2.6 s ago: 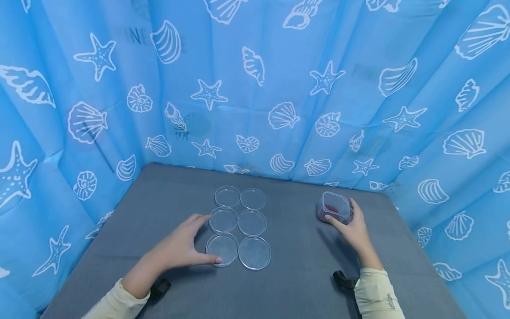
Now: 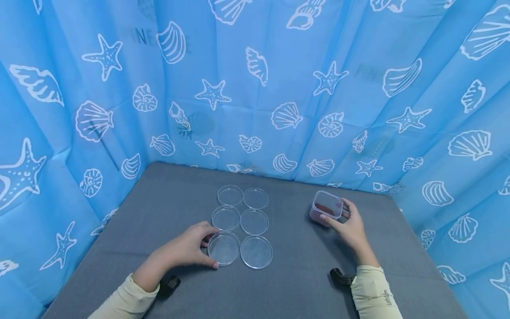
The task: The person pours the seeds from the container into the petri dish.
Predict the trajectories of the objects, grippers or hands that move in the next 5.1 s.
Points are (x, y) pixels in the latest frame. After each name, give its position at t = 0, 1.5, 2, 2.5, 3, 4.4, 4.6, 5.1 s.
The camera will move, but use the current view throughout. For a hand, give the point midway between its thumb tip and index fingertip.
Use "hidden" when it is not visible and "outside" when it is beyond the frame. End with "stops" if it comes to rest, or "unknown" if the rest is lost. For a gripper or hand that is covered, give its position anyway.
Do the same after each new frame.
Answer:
clear square plastic seed container: (327, 209) (286, 206) (272, 212) (258, 219) (247, 224) (242, 227) stops
right hand: (339, 206) (296, 206) (283, 211) (268, 219) (254, 224) (240, 230) stops

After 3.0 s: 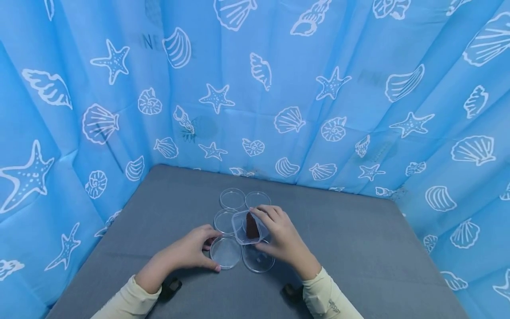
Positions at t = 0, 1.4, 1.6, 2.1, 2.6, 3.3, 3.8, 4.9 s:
right hand: (256, 227) (242, 233) (242, 232) (241, 233) (239, 234) (239, 234) (239, 234) (252, 229)

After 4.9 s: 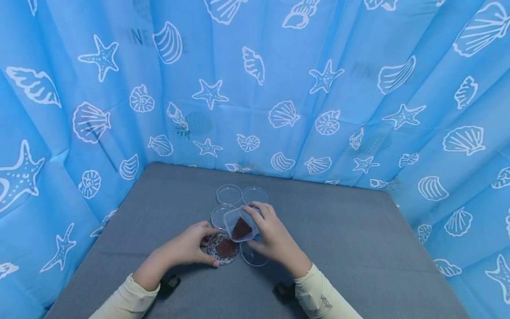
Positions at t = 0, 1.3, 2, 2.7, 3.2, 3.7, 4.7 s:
clear square plastic seed container: (241, 224) (298, 209) (307, 210) stops
right hand: (249, 224) (309, 207) (318, 208) (319, 204) (291, 216) (273, 240) (267, 253)

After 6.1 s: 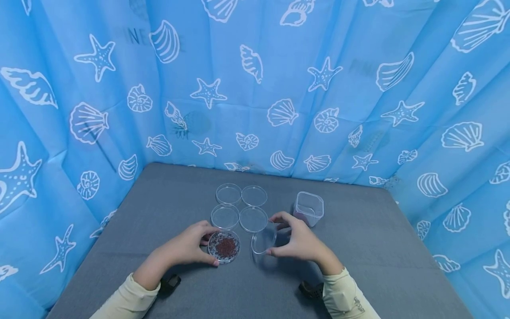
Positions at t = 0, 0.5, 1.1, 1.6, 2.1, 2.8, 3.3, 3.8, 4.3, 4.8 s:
clear round petri dish lid: (264, 238) (269, 226) (272, 224) (265, 226) (256, 233) (244, 241) (234, 244) (226, 246) (224, 248) (223, 249)
right hand: (273, 235) (278, 225) (278, 222) (270, 223) (260, 233) (250, 246) (242, 252) (234, 253) stops

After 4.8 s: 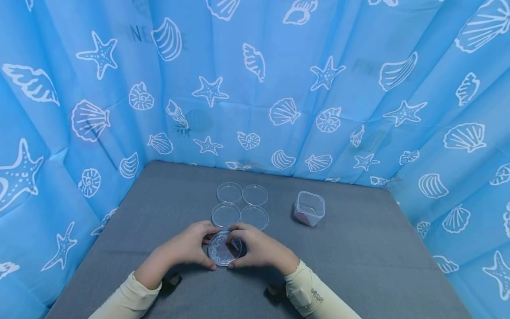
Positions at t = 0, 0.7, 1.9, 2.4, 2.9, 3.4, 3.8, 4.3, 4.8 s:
left hand: (226, 248) (228, 250) (225, 218) (224, 214) (226, 215) stops
right hand: (232, 254) (234, 255) (298, 215) (320, 201) (324, 202) (324, 202) (323, 203) (322, 205) (317, 203)

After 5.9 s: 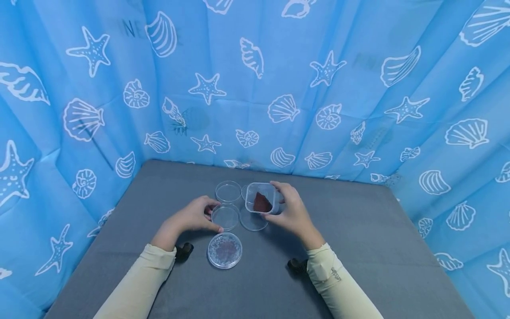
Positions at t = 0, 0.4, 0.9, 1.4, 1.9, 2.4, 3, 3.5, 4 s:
clear square plastic seed container: (261, 198) (251, 201) (245, 203) (243, 203) (241, 203) stops
right hand: (271, 199) (260, 201) (252, 203) (249, 204) (244, 204) (241, 203) stops

